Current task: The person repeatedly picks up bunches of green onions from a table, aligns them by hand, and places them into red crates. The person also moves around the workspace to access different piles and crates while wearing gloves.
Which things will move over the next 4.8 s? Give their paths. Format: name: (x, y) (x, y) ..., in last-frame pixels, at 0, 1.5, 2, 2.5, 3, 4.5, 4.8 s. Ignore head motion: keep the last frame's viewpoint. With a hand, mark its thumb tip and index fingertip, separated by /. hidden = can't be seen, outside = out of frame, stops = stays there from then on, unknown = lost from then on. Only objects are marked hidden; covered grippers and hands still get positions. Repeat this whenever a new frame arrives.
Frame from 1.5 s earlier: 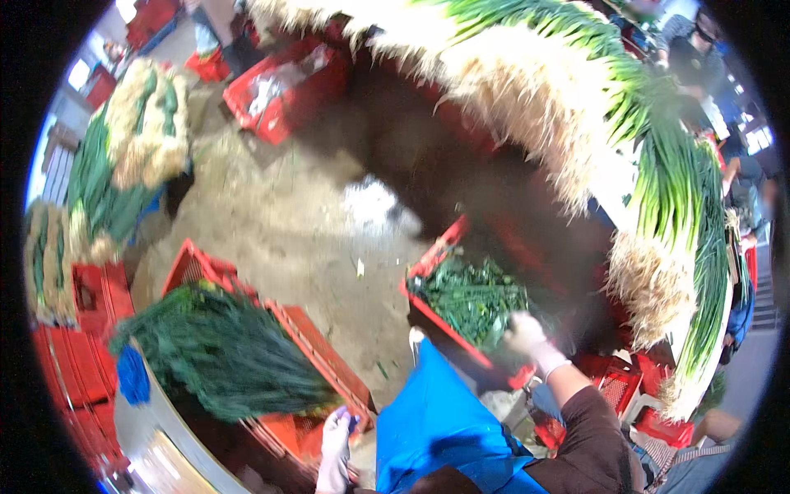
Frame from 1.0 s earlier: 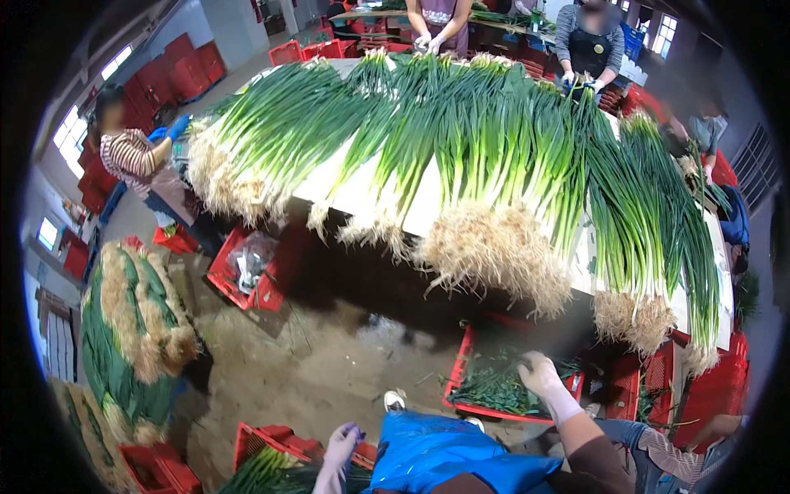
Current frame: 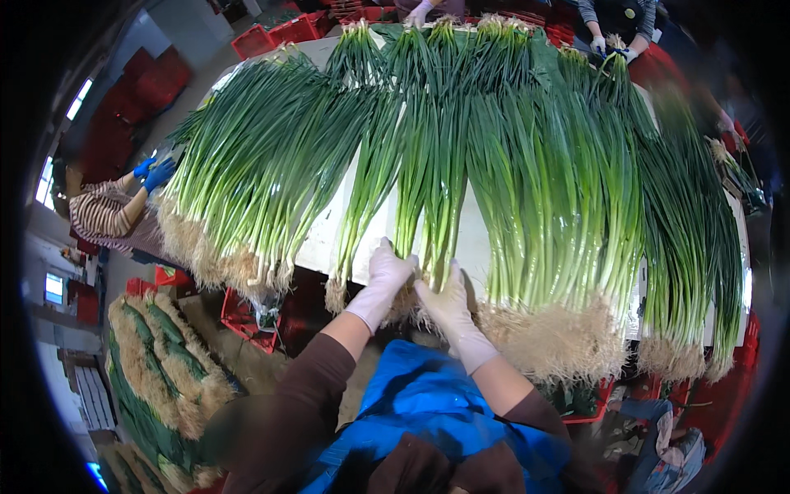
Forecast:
bunch of green onions: (416, 191) (377, 191) (371, 192) (360, 197) (370, 203) (396, 195) (398, 196)
left hand: (412, 258)/(385, 243) (378, 249)/(388, 251) (378, 252)/(380, 247) (370, 250)/(382, 245) (380, 250)/(388, 247) (397, 247)/(374, 224) (395, 241)/(386, 225)
right hand: (418, 286)/(458, 262) (388, 282)/(384, 279) (383, 284)/(389, 274) (379, 258)/(396, 244) (393, 248)/(395, 248) (637, 411)/(638, 396) (599, 400)/(597, 405)

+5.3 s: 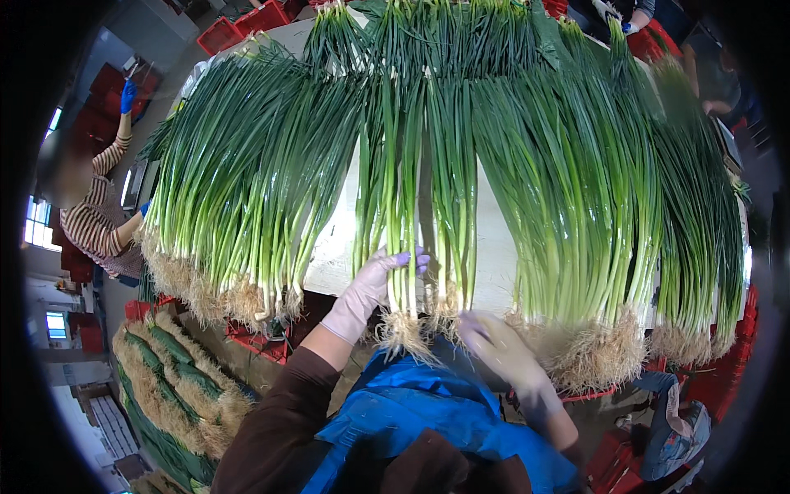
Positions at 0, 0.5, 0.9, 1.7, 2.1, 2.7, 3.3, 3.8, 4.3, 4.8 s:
bunch of green onions: (400, 204) (394, 206) (396, 210) (383, 214) (381, 200) (381, 197) (386, 184) (390, 181) (383, 180) (389, 184)
left hand: (409, 255)/(416, 244) (400, 264)/(410, 257) (399, 269)/(414, 263) (395, 273)/(401, 276) (384, 272)/(372, 258) (376, 271)/(342, 236) (388, 284)/(358, 249) (384, 285)/(364, 254) (381, 280)/(356, 241) (379, 282)/(362, 247)
right hand: (468, 337)/(464, 317) (406, 296)/(398, 292) (407, 303)/(403, 302) (423, 257)/(411, 257) (578, 339)/(561, 334) (672, 355)/(683, 345) (417, 119)/(424, 106) (437, 93)/(440, 93) (406, 151)/(419, 146) (435, 121)/(441, 124)

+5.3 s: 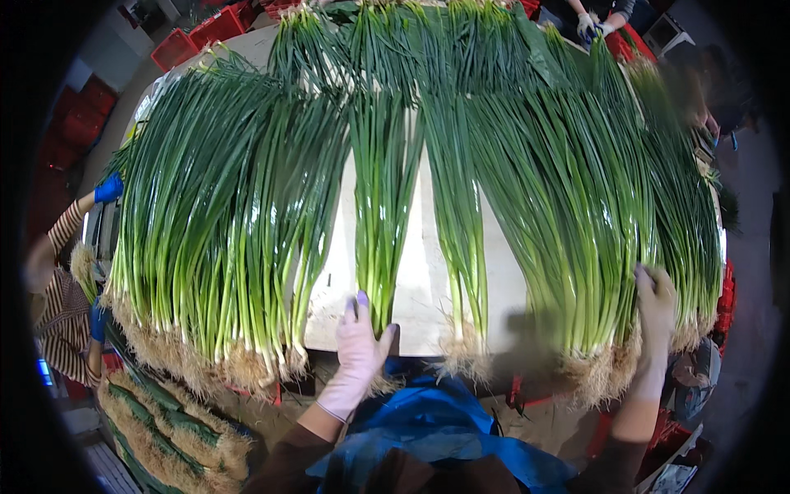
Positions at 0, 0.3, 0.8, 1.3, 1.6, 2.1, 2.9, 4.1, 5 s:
bunch of green onions: (379, 228) (385, 245) stops
small bunch of green onions: (460, 232) (460, 232) (442, 244) (438, 240) (435, 246) (432, 234) (435, 251) (401, 253) hidden
few green onions: hidden hidden (476, 243) (476, 243) (476, 243) (476, 243) (476, 243) (476, 243) (455, 241)
green onion leaf: hidden hidden hidden hidden (464, 279) (678, 366) hidden hidden hidden
green onion leaf scrap: hidden hidden hidden hidden hidden hidden hidden (504, 286) (504, 312)
left hand: (389, 328)/(359, 292) (466, 315)/(425, 277) (449, 310)/(445, 286) (438, 314)/(436, 308) (420, 298)/(424, 301) (448, 304)/(428, 291) (452, 327)/(447, 312) (405, 311)/(399, 300) (448, 301)/(452, 294)
right hand: (637, 274)/(639, 271) (651, 382)/(659, 376) (545, 375)/(543, 354) (429, 277)/(431, 280) (459, 324)/(447, 314) (659, 384)/(665, 361) (439, 271)/(440, 266) (492, 297)/(492, 294) (502, 328)/(508, 308)

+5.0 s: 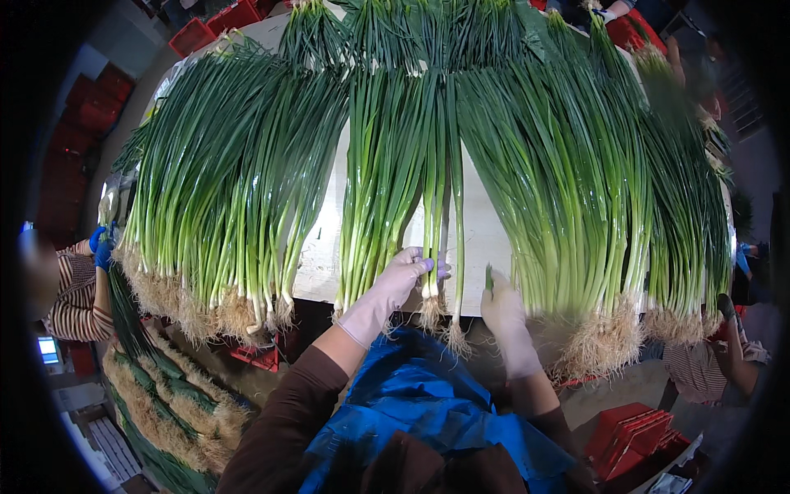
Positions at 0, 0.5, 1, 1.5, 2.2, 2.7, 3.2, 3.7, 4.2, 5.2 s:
few green onions: (433, 200) (439, 205) (421, 215) (419, 228) (417, 231) (424, 230) (424, 235) (422, 229) (429, 220) (434, 216)
green onion leaf: hidden hidden hidden hidden hidden (462, 183) (447, 216) (436, 274) (657, 396) hidden
left hand: (430, 261)/(435, 256) (438, 274)/(436, 265) (424, 266)/(433, 270) (422, 288)/(444, 292) (424, 304)/(439, 309) (426, 301)/(436, 296) (433, 300)/(441, 288) (432, 270)/(437, 271) (427, 258)/(445, 263) (438, 247)/(452, 260)
right hand: (486, 293)/(493, 275) (567, 390)/(570, 390) (454, 339)/(471, 328) (431, 338)/(424, 330) (410, 254)/(427, 245) (418, 246)/(420, 245) (428, 278)/(432, 280) (428, 344)/(426, 339) (628, 396)/(630, 395) (440, 282)/(444, 274)

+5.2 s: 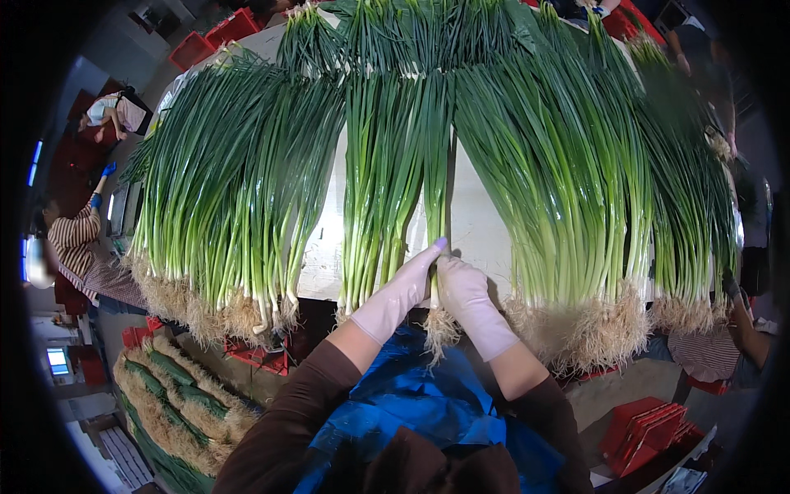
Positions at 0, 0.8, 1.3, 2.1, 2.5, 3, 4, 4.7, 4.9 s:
bunch of green onions: (374, 198) (374, 198) (374, 198) (382, 192) (395, 198) (418, 204) (418, 204) hidden hidden
few green onions: (436, 210) (432, 222) (411, 224) (352, 200) (334, 196) stops
thick bunch of green onions: hidden hidden hidden hidden (514, 188) (516, 208) (461, 226) (441, 225) (432, 221)
green onion leaf: (444, 204) (604, 374) hidden hidden hidden hidden hidden hidden hidden
left hand: (441, 241)/(456, 254) (443, 240)/(453, 240) (416, 283)/(427, 273) (354, 251)/(340, 228) (335, 241)/(315, 214) (506, 266)/(489, 248) (459, 257)/(464, 265) (432, 265)/(452, 260) (407, 294)/(431, 283)
right hand: (445, 276)/(449, 267) (598, 408)/(596, 398) (545, 401)/(538, 390) (373, 256)/(370, 238) (394, 267)/(393, 230) (507, 293)/(531, 259) (477, 290)/(491, 263) (436, 295)/(467, 256) (426, 325)/(441, 285)

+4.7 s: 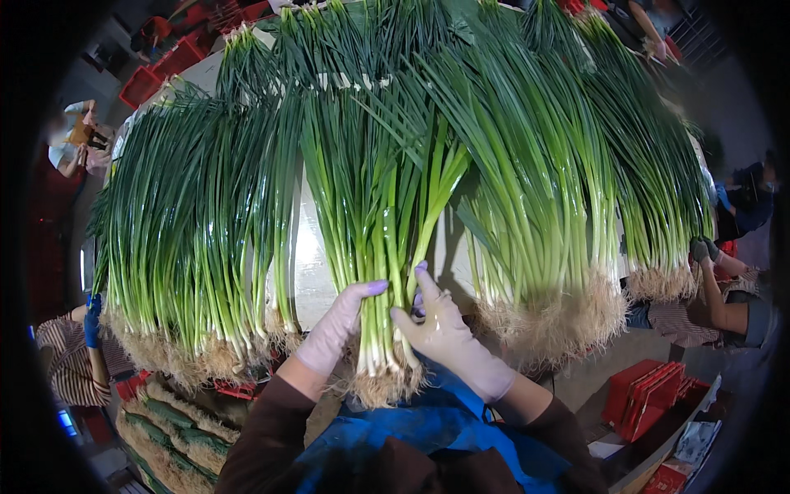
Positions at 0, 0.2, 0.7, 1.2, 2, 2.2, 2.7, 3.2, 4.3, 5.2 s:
thick bunch of green onions: (393, 241) (381, 240) (357, 236) (350, 182) (398, 205) (384, 212) (409, 206) stops
left hand: (387, 286)/(409, 275) (367, 319)/(391, 302) (360, 329)/(387, 303) (344, 274)/(406, 225) (386, 262)/(389, 252) (390, 278)/(384, 267) (376, 267)/(383, 253) (395, 270)/(363, 240) (377, 288)/(370, 269) (389, 287)/(381, 273)
right hand: (396, 315)/(423, 269) (390, 348)/(399, 305) (381, 168)/(368, 175) (320, 70)/(360, 52) (445, 261)/(461, 238) (380, 256)/(407, 220) (417, 284)/(408, 268) (632, 347)/(624, 323) (395, 307)/(387, 303) (365, 249)/(381, 238)

